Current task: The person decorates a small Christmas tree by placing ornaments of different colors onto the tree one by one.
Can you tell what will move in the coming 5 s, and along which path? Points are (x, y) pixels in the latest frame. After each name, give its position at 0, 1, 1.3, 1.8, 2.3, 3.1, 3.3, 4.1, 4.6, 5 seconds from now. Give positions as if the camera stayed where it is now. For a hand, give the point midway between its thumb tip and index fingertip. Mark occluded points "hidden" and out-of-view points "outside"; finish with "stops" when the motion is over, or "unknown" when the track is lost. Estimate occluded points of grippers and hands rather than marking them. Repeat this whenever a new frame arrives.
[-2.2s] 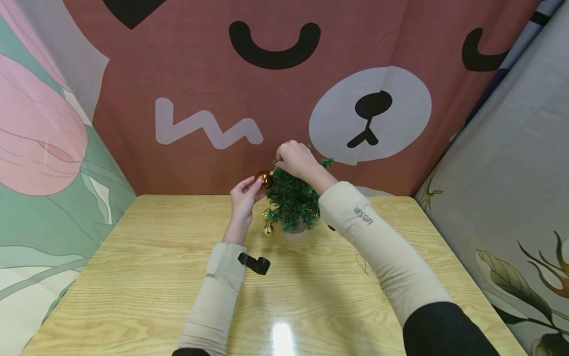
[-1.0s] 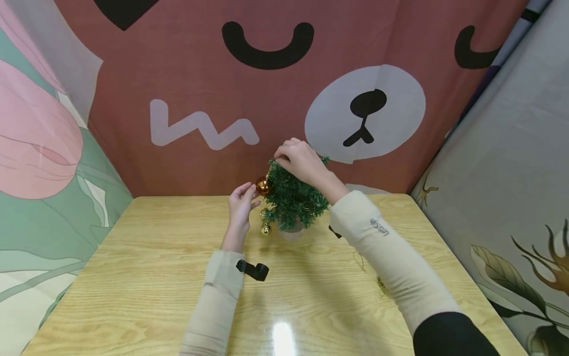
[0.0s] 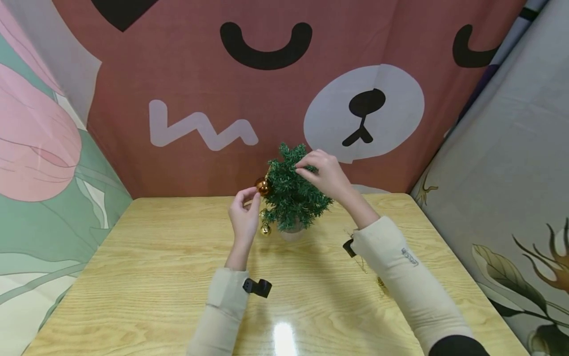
left hand: (260, 191) (287, 214) (291, 219) (295, 222) (305, 221) stops
right hand: (298, 169) (326, 190) (334, 198) (355, 215) (376, 235) (402, 261) (404, 266) stops

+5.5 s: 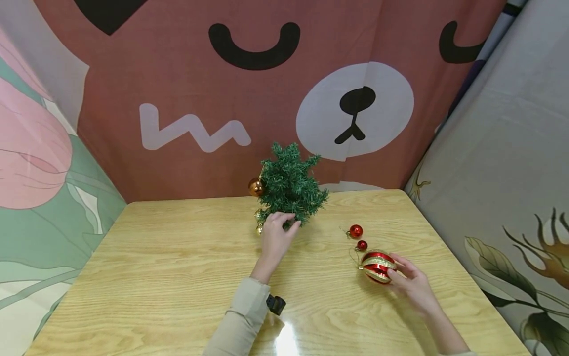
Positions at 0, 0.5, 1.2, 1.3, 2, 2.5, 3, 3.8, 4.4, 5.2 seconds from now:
large red and gold striped ball ornament: (379, 267) (368, 264) (349, 255) (348, 254) (338, 246) (332, 242) (329, 238) (326, 237) (323, 242) (313, 249)
left hand: (300, 219) (301, 219) (301, 221) (301, 221) (300, 222) (301, 222) (305, 223) (312, 230) (309, 224) (309, 222)
right hand: (392, 265) (382, 263) (364, 254) (362, 253) (353, 245) (348, 241) (344, 237) (340, 236) (335, 238) (323, 251)

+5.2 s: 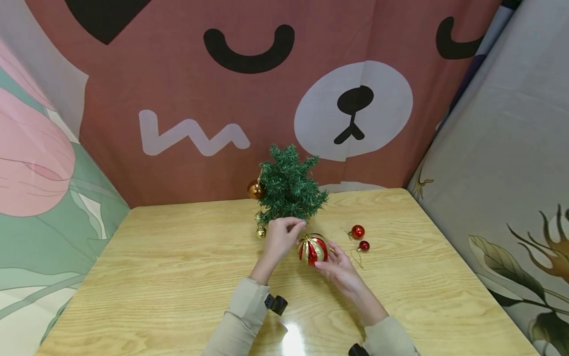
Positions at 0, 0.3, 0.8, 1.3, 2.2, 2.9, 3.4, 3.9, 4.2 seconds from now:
large red and gold striped ball ornament: (313, 250) (306, 250) (307, 251) (303, 249) (306, 246) (301, 243) (301, 244) (300, 244) (296, 246)
left hand: (309, 224) (309, 225) (306, 225) (305, 222) (299, 226) (299, 218) (298, 219) stops
right hand: (323, 252) (321, 252) (305, 234) (302, 232) (307, 226) (303, 219) stops

